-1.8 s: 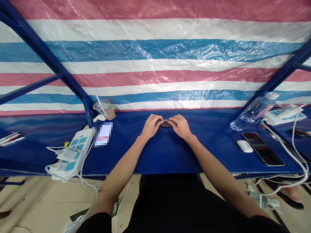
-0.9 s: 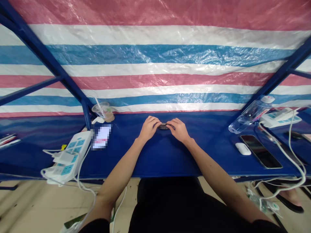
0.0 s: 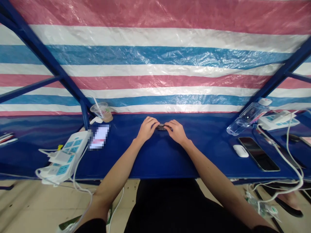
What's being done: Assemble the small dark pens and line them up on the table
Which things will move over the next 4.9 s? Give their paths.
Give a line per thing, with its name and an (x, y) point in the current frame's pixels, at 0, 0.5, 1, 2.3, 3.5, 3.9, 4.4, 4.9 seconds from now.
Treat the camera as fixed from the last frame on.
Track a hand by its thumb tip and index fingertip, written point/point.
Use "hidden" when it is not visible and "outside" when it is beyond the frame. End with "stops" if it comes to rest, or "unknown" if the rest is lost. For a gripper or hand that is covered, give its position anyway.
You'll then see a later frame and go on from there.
left hand: (159, 123)/(159, 124) (159, 123)/(159, 124) (159, 123)/(159, 125) (161, 125)/(161, 124) (161, 126)/(162, 127) (158, 122)/(160, 123) (161, 124)/(162, 125) (165, 129)/(164, 125)
right hand: (165, 126)/(163, 126) (165, 126)/(163, 126) (165, 127)/(163, 127) (165, 126)/(162, 126) (165, 127)/(162, 127) (171, 123)/(167, 123) (167, 125)/(164, 124) (166, 127)/(164, 128)

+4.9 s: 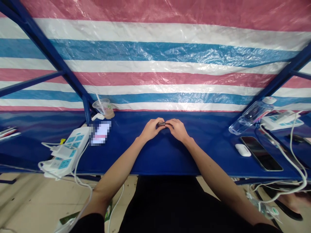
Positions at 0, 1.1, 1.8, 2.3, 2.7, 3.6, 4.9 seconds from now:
small dark pen: (164, 123) (165, 124) (165, 123) (166, 123) (170, 120) (170, 119) (168, 122)
left hand: (166, 127)/(165, 122) (163, 122)/(162, 125) (163, 123)/(163, 126) (164, 125)/(164, 125) (162, 121)/(162, 122) (163, 122)/(163, 123) (163, 131)/(163, 130)
right hand: (167, 124)/(165, 126) (168, 125)/(167, 125) (168, 125)/(168, 125) (169, 125)/(169, 126) (176, 114)/(176, 117) (181, 109)/(176, 117) (175, 120)/(172, 121)

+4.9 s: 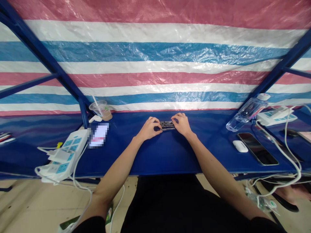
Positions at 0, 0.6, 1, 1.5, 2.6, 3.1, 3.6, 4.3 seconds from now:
left hand: (162, 131)/(161, 130) (163, 130)/(163, 129) (162, 129)/(163, 128) (164, 130)/(163, 128) (165, 132)/(165, 125) (164, 133)/(161, 131) (165, 132)/(164, 132) (163, 124)/(163, 122)
right hand: (173, 120)/(171, 120) (170, 125)/(169, 126) (169, 125)/(169, 125) (173, 122)/(170, 123) (173, 122)/(171, 124) (172, 122)/(171, 121) (170, 120)/(169, 122) (166, 124)/(164, 125)

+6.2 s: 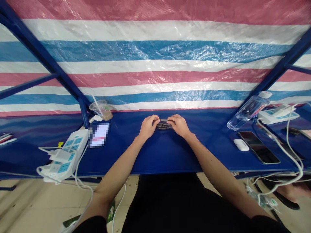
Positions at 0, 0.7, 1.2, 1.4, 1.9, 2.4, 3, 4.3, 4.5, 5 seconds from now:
left hand: (159, 120)/(159, 120) (158, 119)/(158, 124) (158, 119)/(158, 121) (158, 119)/(158, 122) (158, 119)/(158, 123) (159, 119)/(158, 123) (162, 123)/(161, 121) (155, 116)/(156, 119) (156, 117)/(156, 119) (161, 121)/(159, 128)

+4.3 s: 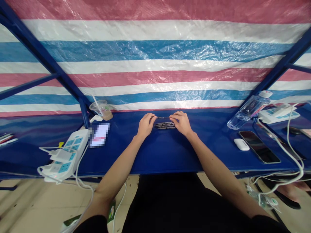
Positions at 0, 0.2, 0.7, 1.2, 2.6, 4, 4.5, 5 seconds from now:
left hand: (155, 116)/(156, 119) (156, 117)/(156, 119) (161, 121)/(159, 127) (163, 124)/(163, 117) (161, 121)/(160, 123) (156, 117)/(158, 121) (158, 118)/(159, 121) (159, 120)/(158, 118)
right hand: (170, 118)/(168, 119) (170, 118)/(168, 119) (165, 124)/(164, 125) (166, 123)/(165, 124) (167, 123)/(165, 124) (182, 106)/(170, 115) (183, 106)/(172, 115) (171, 113)/(170, 115)

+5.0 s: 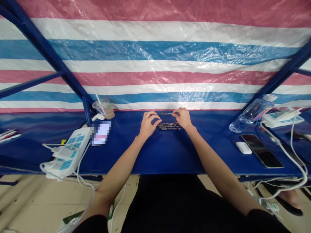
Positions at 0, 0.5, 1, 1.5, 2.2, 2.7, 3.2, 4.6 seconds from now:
small dark pen: (168, 124) (168, 124) (168, 124) (168, 124) (164, 121) (164, 119) stops
left hand: (161, 120)/(160, 118) (165, 131)/(165, 129) (165, 129)/(164, 130) (166, 130)/(165, 130) (161, 121)/(162, 121) (162, 121)/(161, 118) (161, 120)/(161, 122) (163, 122)/(162, 120)
right hand: (173, 114)/(172, 115) (170, 117)/(169, 117) (173, 113)/(172, 112) (167, 118)/(168, 122) (167, 121)/(164, 121) (166, 121)/(163, 120) (167, 120)/(165, 121) (165, 121)/(163, 122)

